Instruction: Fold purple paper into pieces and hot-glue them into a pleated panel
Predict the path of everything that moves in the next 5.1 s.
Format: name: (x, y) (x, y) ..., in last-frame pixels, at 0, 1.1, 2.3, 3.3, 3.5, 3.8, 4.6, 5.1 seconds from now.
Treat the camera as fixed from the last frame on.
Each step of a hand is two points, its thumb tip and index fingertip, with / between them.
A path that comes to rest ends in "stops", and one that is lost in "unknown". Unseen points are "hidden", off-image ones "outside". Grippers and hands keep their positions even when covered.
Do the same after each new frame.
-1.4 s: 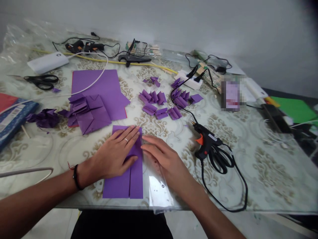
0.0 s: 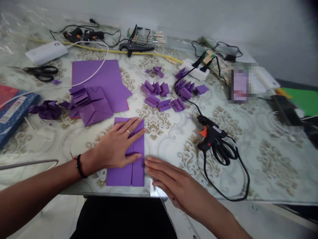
clear plastic ruler: (183, 219) hidden hidden (170, 201) (170, 198) (171, 188) (169, 162) (162, 144)
left hand: (140, 154)/(145, 130) (136, 142)/(146, 129) (146, 163)/(145, 128) (144, 169)/(143, 130) (144, 169)/(143, 130) (144, 166)/(143, 130) (145, 169)/(138, 132) (144, 169)/(139, 133)
right hand: (157, 180)/(141, 169) (152, 154)/(139, 146) (174, 170)/(167, 162) (149, 179)/(145, 163) (149, 173)/(145, 159) (147, 163)/(144, 151) (143, 139)/(139, 132) (138, 126)/(135, 120)

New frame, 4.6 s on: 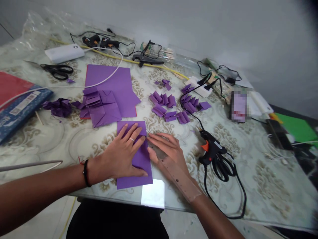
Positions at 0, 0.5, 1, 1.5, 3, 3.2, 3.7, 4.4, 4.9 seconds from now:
folded purple paper sheet: (134, 155) (134, 154) (134, 155) (134, 155) (146, 164) (144, 166) (147, 165) (150, 163) (150, 164)
clear plastic ruler: (174, 172) (167, 153) (166, 150) (175, 174) (190, 157) (190, 158) stops
left hand: (147, 176)/(143, 138) (147, 176)/(144, 139) (145, 160)/(143, 136) (145, 160)/(143, 135) (136, 166)/(149, 150) (131, 185)/(149, 161) (135, 175)/(138, 173) (140, 165)/(146, 167) (140, 181)/(155, 168)
right hand: (149, 146)/(145, 139) (146, 133)/(142, 127) (144, 131)/(141, 125) (149, 147)/(146, 139) (185, 151)/(187, 144) (174, 165)/(177, 151) (171, 186)/(165, 186) (168, 170)/(158, 168) (176, 156)/(167, 151)

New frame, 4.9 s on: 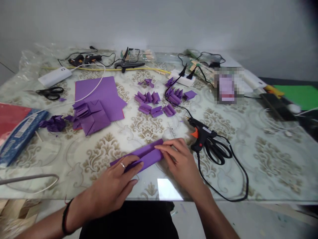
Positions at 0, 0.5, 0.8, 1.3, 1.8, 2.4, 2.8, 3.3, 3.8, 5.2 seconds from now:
folded purple paper sheet: (140, 160) (145, 157) (142, 154) (133, 159) (133, 158) stops
left hand: (133, 178)/(145, 164) (134, 173)/(149, 158) (132, 169)/(145, 161) (139, 171)/(146, 166) (132, 170)/(139, 167) (137, 164)/(143, 144) (135, 162)/(140, 144) (138, 158)/(144, 142) (137, 159)/(144, 141) (137, 163)/(142, 139)
right hand: (163, 149)/(154, 145) (153, 169)/(150, 150) (153, 155)/(154, 137) (146, 161)/(137, 149) (141, 163)/(134, 149) (139, 163)/(135, 150) (143, 173)/(136, 166) (141, 182)/(136, 176) (142, 185)/(134, 178) (143, 189)/(134, 184)

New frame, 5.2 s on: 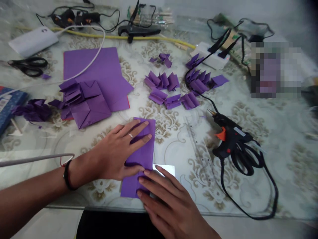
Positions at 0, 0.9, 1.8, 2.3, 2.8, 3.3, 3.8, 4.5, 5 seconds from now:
left hand: (142, 165)/(150, 137) (143, 162)/(149, 136) (143, 160)/(149, 134) (146, 163)/(151, 134) (145, 163)/(156, 139) (145, 168)/(156, 139) (145, 170)/(155, 139) (145, 172)/(155, 137) (147, 173)/(153, 132)
right hand: (150, 201)/(139, 194) (148, 197)/(139, 192) (151, 200)/(137, 193) (153, 206)/(138, 196) (153, 207)/(137, 197) (154, 209)/(137, 199) (156, 202)/(142, 189) (158, 173)/(148, 160) (153, 157)/(149, 140)

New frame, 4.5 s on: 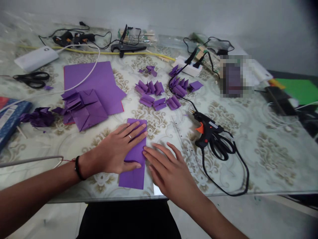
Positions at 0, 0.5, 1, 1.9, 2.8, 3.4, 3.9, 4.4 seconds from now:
folded purple paper sheet: (134, 153) (135, 154) (134, 154) (134, 145) stops
left hand: (141, 165)/(147, 134) (142, 166)/(145, 131) (141, 166)/(144, 130) (142, 154)/(144, 131) (142, 161)/(149, 138) stops
right hand: (150, 163)/(142, 154) (146, 151)/(142, 138) (146, 135)/(144, 124) (146, 163)/(142, 154) (150, 189)/(142, 175) (148, 185)/(140, 173) (145, 162)/(142, 149) (144, 160)/(144, 143)

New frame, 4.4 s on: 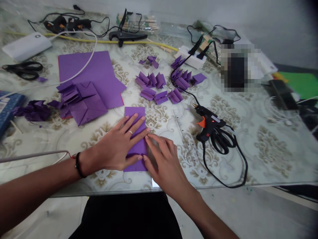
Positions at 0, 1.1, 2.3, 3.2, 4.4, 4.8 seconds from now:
clear plastic ruler: (185, 136) (185, 136) (185, 136) (189, 136) (178, 183) (170, 200)
left hand: (143, 156)/(149, 130) (139, 146)/(145, 126) (140, 147)/(143, 125) (143, 153)/(143, 125) (145, 157)/(142, 122) (144, 157)/(142, 122)
right hand: (145, 154)/(144, 137) (138, 185)/(131, 170) (144, 147)/(141, 137) (183, 146)/(179, 137) (164, 167)/(169, 165) (156, 174)/(154, 176)

